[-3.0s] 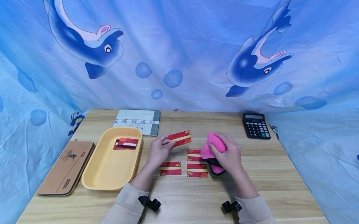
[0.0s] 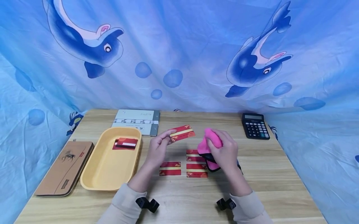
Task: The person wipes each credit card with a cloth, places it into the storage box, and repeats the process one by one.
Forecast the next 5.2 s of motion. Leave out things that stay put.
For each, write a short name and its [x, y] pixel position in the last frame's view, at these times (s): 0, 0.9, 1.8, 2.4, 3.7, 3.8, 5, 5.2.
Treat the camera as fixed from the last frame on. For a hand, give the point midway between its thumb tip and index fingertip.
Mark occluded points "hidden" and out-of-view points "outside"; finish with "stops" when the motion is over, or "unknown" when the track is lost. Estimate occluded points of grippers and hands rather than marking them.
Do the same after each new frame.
pink cleaning cloth: [209, 147] [203, 147] [191, 145] [189, 145] [211, 147] stops
red credit card: [182, 133] [183, 131] [197, 129] [198, 128] [156, 127] [151, 127] [124, 133] [125, 133]
left hand: [170, 133] [173, 134] [183, 139] [183, 139] [141, 130] [135, 130] [108, 137] [108, 136]
right hand: [207, 134] [199, 135] [185, 138] [182, 139] [208, 134] stops

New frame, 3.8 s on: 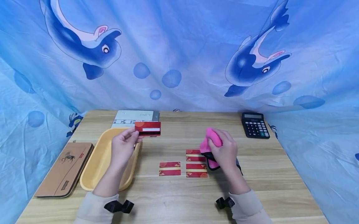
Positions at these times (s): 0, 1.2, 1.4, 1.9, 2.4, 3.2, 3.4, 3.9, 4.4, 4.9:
red credit card: [148, 128] [122, 134] [123, 135] [123, 139] [124, 144] [122, 149] stops
left hand: [134, 131] [108, 137] [108, 137] [110, 142] [113, 141] [128, 132] [143, 134] [173, 146] [185, 149] [189, 154]
right hand: [208, 134] [209, 134] [209, 135] [209, 135] [210, 136] [211, 136] [212, 136] stops

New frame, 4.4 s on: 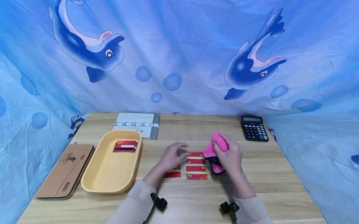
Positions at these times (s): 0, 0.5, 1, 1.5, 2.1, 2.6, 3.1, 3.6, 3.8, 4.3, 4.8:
pink cleaning cloth: [216, 151] [216, 151] [216, 151] [216, 152] [216, 152] [210, 152] [202, 148] [194, 147] [201, 145] [192, 148] [206, 147]
red credit card: [196, 158] [196, 158] [195, 156] [191, 153] [189, 149] [190, 139] [192, 136] [201, 131] [191, 136] [201, 135] [186, 134]
left hand: [186, 151] [190, 156] [188, 156] [185, 153] [180, 146] [180, 137] [183, 134] [185, 135] [183, 135] [184, 138] [173, 131]
right hand: [214, 138] [214, 138] [215, 138] [215, 139] [214, 139] [207, 139] [199, 135] [191, 136] [198, 134] [188, 139] [204, 134]

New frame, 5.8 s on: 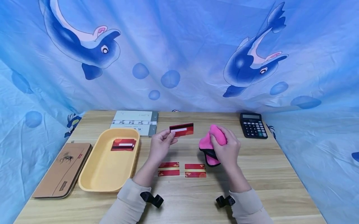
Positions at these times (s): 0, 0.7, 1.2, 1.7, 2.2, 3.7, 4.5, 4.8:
pink cleaning cloth: [213, 142] [198, 147] [194, 147] [190, 146] [199, 146] [210, 146] stops
red credit card: [182, 130] [191, 139] [187, 138] [199, 133] [188, 137] [145, 128] [124, 134] [125, 136]
left hand: [172, 131] [186, 141] [182, 139] [184, 141] [179, 139] [132, 131] [108, 136] [110, 139]
right hand: [212, 131] [193, 138] [190, 138] [184, 138] [196, 134] [207, 134] stops

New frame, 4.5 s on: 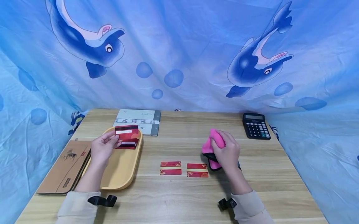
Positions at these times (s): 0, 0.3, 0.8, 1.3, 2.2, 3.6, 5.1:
pink cleaning cloth: [214, 147] [214, 148] [213, 149] [214, 149] [218, 149] [229, 161] [215, 152]
red credit card: [127, 133] [127, 135] [127, 140] [127, 143] stops
red credit card: [171, 168] [171, 168] [171, 168] [171, 168] [171, 168] [171, 169] [183, 139]
left hand: [112, 135] [113, 137] [112, 140] [114, 139] [153, 138] [164, 169] [174, 138]
right hand: [212, 134] [212, 135] [211, 136] [212, 135] [217, 135] [230, 149] [212, 138]

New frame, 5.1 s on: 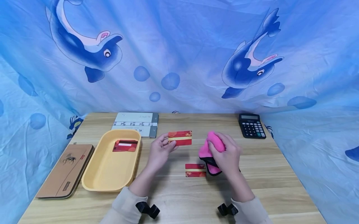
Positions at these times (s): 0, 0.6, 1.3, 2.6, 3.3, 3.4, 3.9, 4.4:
pink cleaning cloth: [211, 151] [195, 147] [195, 146] [215, 152] [209, 150] [207, 150] [203, 148] [193, 146]
red credit card: [180, 138] [188, 136] [186, 140] [185, 134] [181, 134] [181, 134] [184, 135] [185, 137]
left hand: [172, 138] [185, 139] [183, 140] [172, 137] [170, 137] [171, 137] [173, 138] [182, 141]
right hand: [209, 137] [189, 137] [188, 138] [213, 138] [206, 137] [204, 136] [200, 135] [187, 138]

